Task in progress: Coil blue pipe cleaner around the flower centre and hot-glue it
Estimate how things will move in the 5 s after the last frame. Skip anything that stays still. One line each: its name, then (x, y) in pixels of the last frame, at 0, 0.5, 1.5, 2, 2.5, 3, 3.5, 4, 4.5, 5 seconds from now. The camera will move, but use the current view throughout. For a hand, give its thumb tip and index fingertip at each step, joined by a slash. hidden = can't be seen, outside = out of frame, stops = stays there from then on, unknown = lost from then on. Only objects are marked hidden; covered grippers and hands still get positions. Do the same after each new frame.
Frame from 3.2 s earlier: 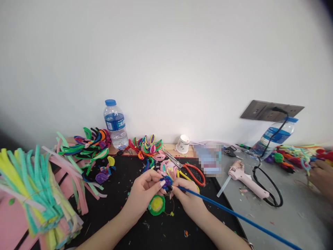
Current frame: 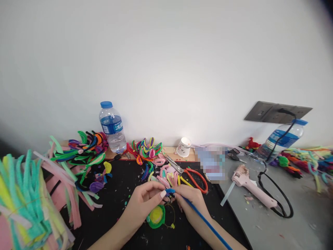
left hand: (166, 192)/(166, 192) (166, 196)/(166, 193) (166, 196)/(166, 195) (166, 194)/(167, 193) (166, 195)/(166, 194) (166, 193)/(166, 195) (157, 181)/(162, 184) (154, 178)/(158, 181) (156, 182)/(156, 181) (155, 184)/(157, 182)
right hand: (174, 192)/(167, 197) (174, 193)/(166, 194) (174, 195)/(166, 196) (174, 193)/(166, 194) (173, 195)/(165, 196) (172, 195)/(165, 196) (175, 192)/(165, 197) (176, 190)/(166, 198) (176, 189)/(168, 199) (176, 189)/(173, 202)

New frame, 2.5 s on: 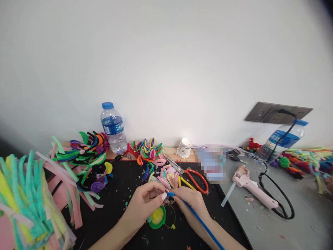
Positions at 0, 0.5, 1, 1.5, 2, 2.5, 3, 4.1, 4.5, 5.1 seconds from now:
left hand: (166, 195)/(166, 195) (167, 193)/(166, 195) (158, 181)/(163, 184) (155, 179)/(159, 182) (157, 182)/(156, 181) (156, 184)/(158, 183) (157, 183)/(160, 180) (159, 187)/(157, 190) (160, 187)/(159, 189) (159, 183)/(159, 179)
right hand: (173, 195)/(166, 196) (173, 195)/(166, 197) (175, 192)/(166, 198) (176, 190)/(166, 198) (177, 189)/(168, 200) (176, 190)/(174, 202) stops

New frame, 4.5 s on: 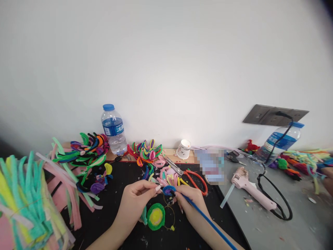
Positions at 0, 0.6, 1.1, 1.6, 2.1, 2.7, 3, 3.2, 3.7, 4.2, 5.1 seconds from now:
purple flower centre with blue pipe cleaner: (169, 190) (169, 191) (170, 191) (170, 191) (169, 191) (169, 190) (169, 190) (169, 191) (170, 190) (167, 196) (170, 199)
left hand: (159, 188)/(159, 190) (159, 184)/(158, 180) (155, 183)/(153, 184) (152, 193)/(151, 197) (149, 192)/(152, 198) (155, 181)/(151, 185) (155, 181)/(145, 186) (151, 177)/(144, 180) (157, 184)/(159, 177) (167, 201)/(171, 192) (165, 202)/(168, 196)
right hand: (175, 190)/(173, 204) (176, 191)/(173, 203) (176, 191)/(173, 203) (176, 191)/(174, 204) (175, 191)/(174, 204) (176, 190)/(174, 203) (176, 191)/(174, 204) (176, 191)/(175, 204) (176, 191)/(175, 205) (172, 196)/(169, 208) (178, 199)/(169, 196)

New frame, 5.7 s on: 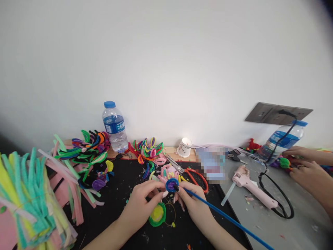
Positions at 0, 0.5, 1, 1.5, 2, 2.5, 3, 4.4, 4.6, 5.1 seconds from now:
left hand: (164, 192)/(168, 192) (162, 191)/(160, 202) (160, 186)/(162, 197) (162, 191)/(161, 198) (161, 190)/(158, 201) (164, 189)/(164, 200) (163, 186)/(159, 199) (162, 191)/(164, 196) (161, 193)/(164, 198) (164, 193)/(164, 198)

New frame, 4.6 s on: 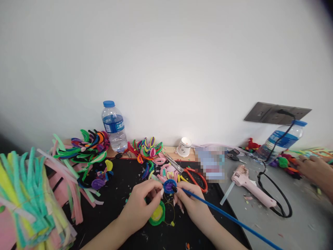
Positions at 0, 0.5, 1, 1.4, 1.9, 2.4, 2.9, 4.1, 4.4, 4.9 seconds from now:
purple flower centre with blue pipe cleaner: (170, 187) (170, 188) (170, 189) (171, 189) (171, 191) (171, 194) (170, 204) (170, 213) (170, 217) (170, 224)
left hand: (161, 192)/(163, 197) (163, 192)/(163, 197) (165, 193)/(161, 198) (166, 193)/(164, 200) (167, 194)/(162, 201) (167, 197)/(164, 207) (171, 204)/(169, 218) (168, 204)/(164, 220) (171, 211)/(164, 224) (170, 221)/(162, 226)
right hand: (174, 187)/(176, 203) (174, 187)/(174, 201) (174, 187)/(173, 198) (176, 188)/(174, 198) (176, 190)/(173, 198) (176, 192)/(172, 200) (174, 201)/(172, 212) (176, 208)/(172, 218) (175, 210)/(171, 222) (174, 215)/(171, 228)

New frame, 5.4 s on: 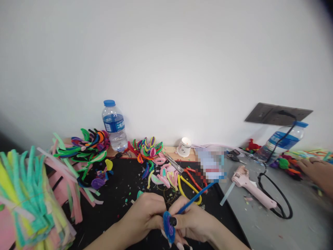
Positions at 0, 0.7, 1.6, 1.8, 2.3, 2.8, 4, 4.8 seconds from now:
purple flower centre with blue pipe cleaner: (169, 227) (167, 232) (168, 237) (172, 218) (173, 190) (168, 192) (171, 186) (169, 188)
left hand: (169, 225)/(158, 228) (173, 224)/(154, 226) (171, 219)/(160, 229) (171, 208)/(161, 223) (164, 194)/(161, 208) (165, 193)/(159, 204) (161, 189)/(165, 192) (158, 192)/(161, 196)
right hand: (173, 218)/(169, 230) (173, 224)/(166, 232) (172, 229)/(167, 238) (177, 211)/(170, 223) (176, 188)/(173, 198) (171, 190)/(170, 204) (175, 186)/(176, 202) (173, 189)/(175, 205)

